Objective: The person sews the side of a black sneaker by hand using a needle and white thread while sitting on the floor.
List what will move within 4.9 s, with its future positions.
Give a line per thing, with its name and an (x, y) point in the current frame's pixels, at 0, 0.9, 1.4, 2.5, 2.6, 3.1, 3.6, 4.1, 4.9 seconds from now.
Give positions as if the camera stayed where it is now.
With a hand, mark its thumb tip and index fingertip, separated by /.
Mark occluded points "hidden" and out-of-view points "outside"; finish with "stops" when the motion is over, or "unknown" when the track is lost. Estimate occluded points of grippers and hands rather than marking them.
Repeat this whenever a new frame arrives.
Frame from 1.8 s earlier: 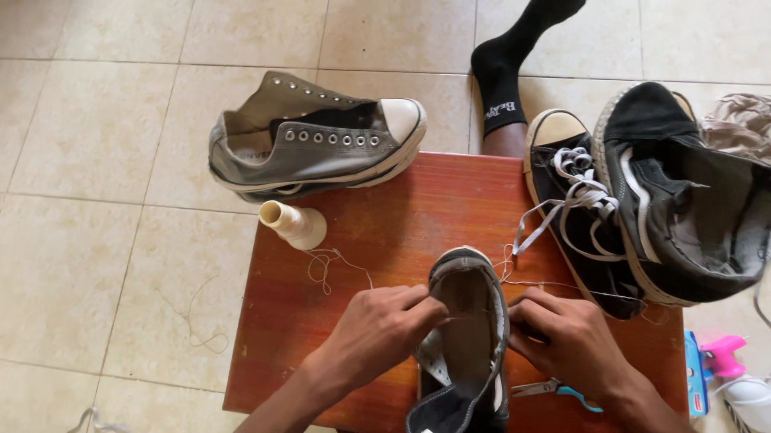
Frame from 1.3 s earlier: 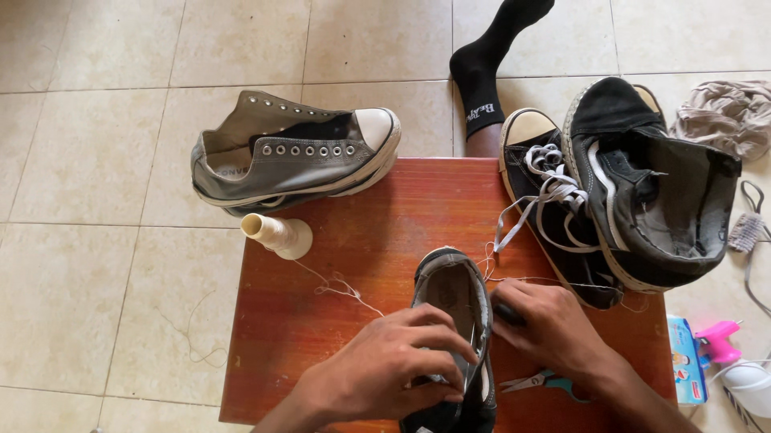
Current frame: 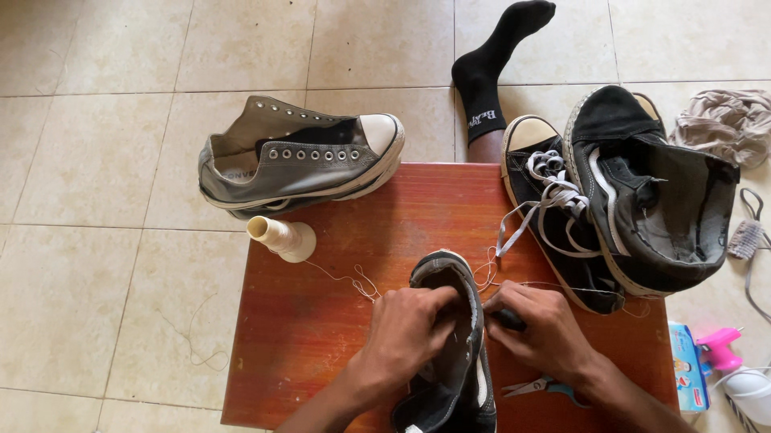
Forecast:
black sneaker with white side stripe: (453, 351) (453, 349) (441, 350) (439, 346) (436, 347) (435, 346) (430, 346) (422, 346) (418, 348)
dark-handled sewing awl: (507, 319) (509, 317) (545, 317) (507, 307) (515, 306) (528, 323) (528, 313) (520, 323) (497, 330)
white thread: (489, 281) (485, 289) (489, 308) (468, 299) (471, 299) (476, 311) (471, 300) (470, 305) (468, 295)
left hand: (451, 320)/(454, 308) (442, 319)/(452, 309) (438, 314)/(445, 307) (414, 305)/(413, 302) (414, 304)/(419, 299) (407, 303)/(411, 299) (404, 301)/(417, 297) (407, 299)/(421, 296) (415, 298)/(420, 292)
right hand: (486, 321)/(489, 317) (481, 317)/(502, 315) (505, 324)/(541, 321) (472, 301)/(468, 297) (478, 301)/(480, 305) (510, 319)/(510, 332) (520, 309)/(508, 312) (489, 331)/(465, 315) (457, 320)/(455, 298)

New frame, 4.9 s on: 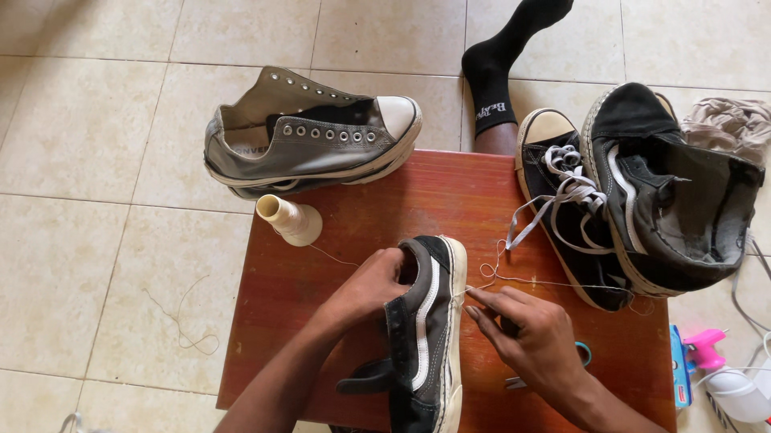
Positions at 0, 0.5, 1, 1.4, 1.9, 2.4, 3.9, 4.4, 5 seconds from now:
black sneaker with white side stripe: (426, 339) (415, 337) (416, 335) (416, 336) (416, 336) (416, 335) (416, 335) (454, 339) (454, 339)
dark-handled sewing awl: (508, 324) (580, 325) (757, 378) (672, 331) (517, 318) (548, 336) (521, 306) (563, 302) (562, 302)
white thread: (479, 287) (494, 304) (515, 320) (516, 293) (479, 288) (484, 318) (468, 303) (496, 300) (503, 301)
left hand: (426, 288)/(430, 282) (421, 282)/(402, 282) (421, 282)/(413, 282) (424, 282)/(415, 282) (421, 281)/(408, 282) (424, 280)/(412, 283) (422, 288)/(409, 286) (402, 292)/(420, 297) (371, 266)/(366, 244)
right hand: (468, 312)/(466, 290) (561, 321)/(564, 329) (765, 392)/(747, 391) (609, 320)/(646, 266) (477, 311)/(482, 288) (527, 342)/(530, 340) (480, 304)/(485, 308) (531, 291)/(530, 304) (524, 289)/(512, 300)

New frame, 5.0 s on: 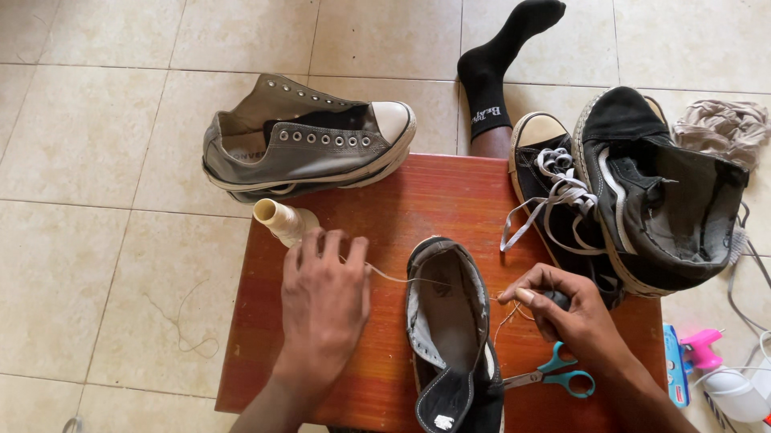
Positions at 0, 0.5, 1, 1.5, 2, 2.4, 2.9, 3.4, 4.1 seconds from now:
black sneaker with white side stripe: (453, 339) (461, 340) (439, 342) (421, 335) (423, 334) (422, 334) (422, 336) (424, 336) (428, 335)
dark-handled sewing awl: (555, 302) (552, 310) (566, 325) (543, 325) (541, 325) (540, 324) (543, 301) (511, 310) (507, 310)
white thread: (496, 302) (504, 316) (488, 314) (471, 312) (467, 306) (467, 305) (492, 292) (482, 284) (482, 284)
left hand: (367, 269)/(362, 247) (451, 297)/(463, 281) (454, 321)/(437, 301) (432, 297)/(422, 299) (433, 306)/(414, 315) (437, 299)/(404, 306) (439, 291)/(424, 300) (436, 309)/(434, 297) (438, 320)/(434, 301)
right hand: (518, 289)/(506, 300) (513, 300)/(502, 309) (530, 319)/(529, 334) (509, 320)/(514, 334) (506, 319)/(510, 332) (506, 318)/(509, 331) (529, 293)/(505, 265) (477, 308)/(469, 292) (475, 309)/(465, 295)

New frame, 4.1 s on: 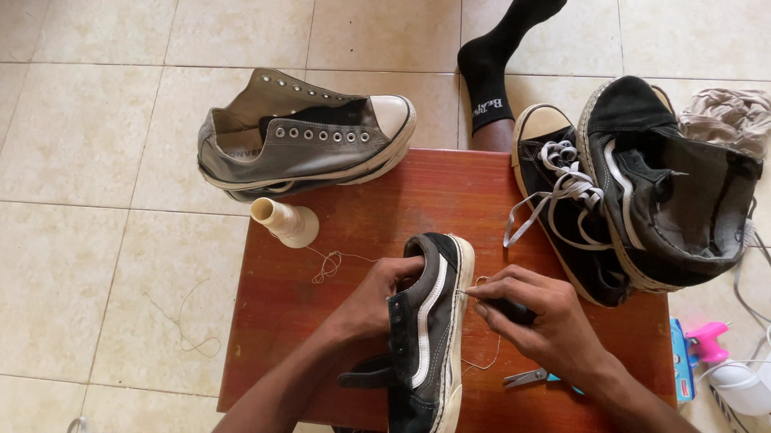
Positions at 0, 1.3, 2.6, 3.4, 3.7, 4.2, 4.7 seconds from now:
black sneaker with white side stripe: (430, 336) (446, 339) (455, 346) (452, 344) (453, 344) (450, 343) (436, 339)
dark-handled sewing awl: (511, 309) (513, 302) (524, 308) (516, 314) (516, 314) (528, 309) (536, 313)
white thread: (482, 283) (482, 283) (495, 287) (494, 285) (495, 286) (489, 292) (486, 299)
left hand: (440, 320)/(435, 300) (447, 308)/(440, 297) (460, 304)/(463, 298) (451, 325)/(456, 301) (446, 319)/(458, 293) (439, 313)/(457, 291) (436, 289)/(453, 279)
right hand: (477, 308)/(468, 294) (489, 310)/(486, 303) (488, 310)/(488, 306) (493, 310)/(491, 305) (491, 309)/(490, 300) (488, 302)/(520, 308) (495, 329)/(535, 319)

